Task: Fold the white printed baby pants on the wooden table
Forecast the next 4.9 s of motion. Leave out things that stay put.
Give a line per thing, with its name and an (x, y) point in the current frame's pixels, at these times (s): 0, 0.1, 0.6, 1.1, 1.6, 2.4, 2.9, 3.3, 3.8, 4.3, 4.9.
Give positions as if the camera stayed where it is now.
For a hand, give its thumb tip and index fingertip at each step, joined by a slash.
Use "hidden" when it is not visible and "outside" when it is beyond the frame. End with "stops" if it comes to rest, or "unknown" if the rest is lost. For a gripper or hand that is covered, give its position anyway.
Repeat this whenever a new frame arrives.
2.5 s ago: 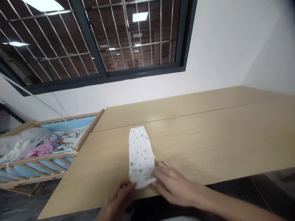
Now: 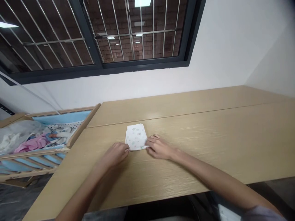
white printed baby pants: (136, 138) (137, 139) (138, 133) (138, 132) (138, 132) (139, 132) (142, 133) (143, 139) stops
left hand: (127, 151)/(129, 153) (127, 151)/(129, 154) (129, 128)/(131, 129) (144, 136)/(138, 125) (140, 137)/(134, 129) (134, 139)/(135, 132) (137, 135)/(137, 134) (139, 142)/(135, 134) (153, 152)/(147, 145) (156, 158)/(151, 150) (139, 139)/(135, 140)
right hand: (147, 149)/(145, 148) (148, 147)/(146, 147) (146, 125)/(145, 123) (137, 139)/(134, 128) (140, 139)/(139, 128) (147, 138)/(143, 127) (146, 125)/(151, 119) (142, 131)/(146, 124) (142, 133)/(136, 127) (137, 142)/(131, 137) (143, 121)/(141, 119)

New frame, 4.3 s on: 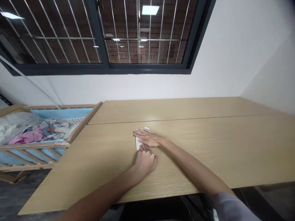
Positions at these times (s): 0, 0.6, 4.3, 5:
white printed baby pants: (142, 139) (144, 138) (124, 189) (145, 149)
left hand: (157, 157)/(151, 149) (142, 137)/(137, 139) (77, 160)/(82, 153) (132, 120)/(130, 120)
right hand: (139, 141)/(133, 135) (145, 120)/(144, 119) (151, 161)/(146, 155) (157, 120)/(155, 118)

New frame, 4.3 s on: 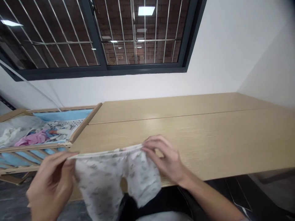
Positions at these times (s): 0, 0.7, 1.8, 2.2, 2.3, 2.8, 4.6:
white printed baby pants: (120, 175) (144, 146) (142, 146) (133, 151) (131, 152) (129, 152) (137, 155)
left hand: (78, 153)/(82, 148) (130, 119)/(129, 119) (169, 169)/(168, 172) (126, 170)/(124, 186) (120, 174)/(120, 188) (128, 188)/(128, 175) unknown
right hand: (145, 152)/(140, 147) (155, 118)/(152, 116) (151, 119)/(151, 118) (134, 117)/(134, 117) (131, 120)/(131, 119) (117, 141)/(115, 133) (152, 185)/(144, 181)

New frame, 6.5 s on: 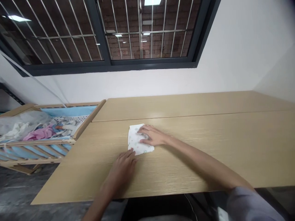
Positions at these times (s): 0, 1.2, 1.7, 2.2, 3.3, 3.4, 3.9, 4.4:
white printed baby pants: (139, 140) (146, 134) stops
left hand: (135, 160)/(137, 154) (137, 126)/(139, 128) (147, 140)/(146, 127) (144, 145)/(141, 132) (145, 139)/(141, 133) (147, 141)/(142, 135) (157, 155)/(149, 144) (151, 146)/(147, 142)
right hand: (141, 142)/(137, 133) (155, 124)/(153, 126) (148, 136)/(145, 127) (153, 137)/(151, 126) (149, 127)/(148, 122) (148, 126)/(147, 122) (146, 141)/(138, 136) (150, 125)/(146, 120)

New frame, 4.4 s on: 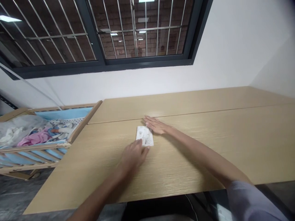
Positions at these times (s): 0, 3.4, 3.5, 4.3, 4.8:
white printed baby pants: (145, 136) (128, 183) (143, 161) (147, 144) (147, 145)
left hand: (147, 147)/(143, 142) (72, 155)/(72, 150) (107, 130)/(106, 129) (135, 119)/(132, 117) (192, 176)/(179, 173)
right hand: (146, 125)/(142, 120) (158, 141)/(151, 132) (163, 121)/(158, 116) (158, 118)/(157, 116) (158, 116)/(158, 116)

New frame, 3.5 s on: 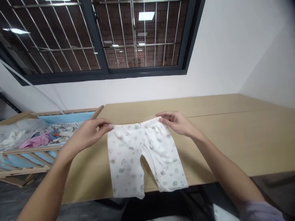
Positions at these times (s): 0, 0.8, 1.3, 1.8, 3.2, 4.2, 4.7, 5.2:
white printed baby pants: (143, 153) (146, 146) (147, 147) (146, 145) (135, 148) (135, 148) (139, 158) (138, 142)
left hand: (113, 128)/(112, 128) (135, 123)/(132, 121) (186, 170)/(176, 169) (179, 170)/(177, 176) (138, 193)/(134, 176) (128, 183)/(131, 171) (126, 195)/(137, 189) (131, 128)/(132, 128)

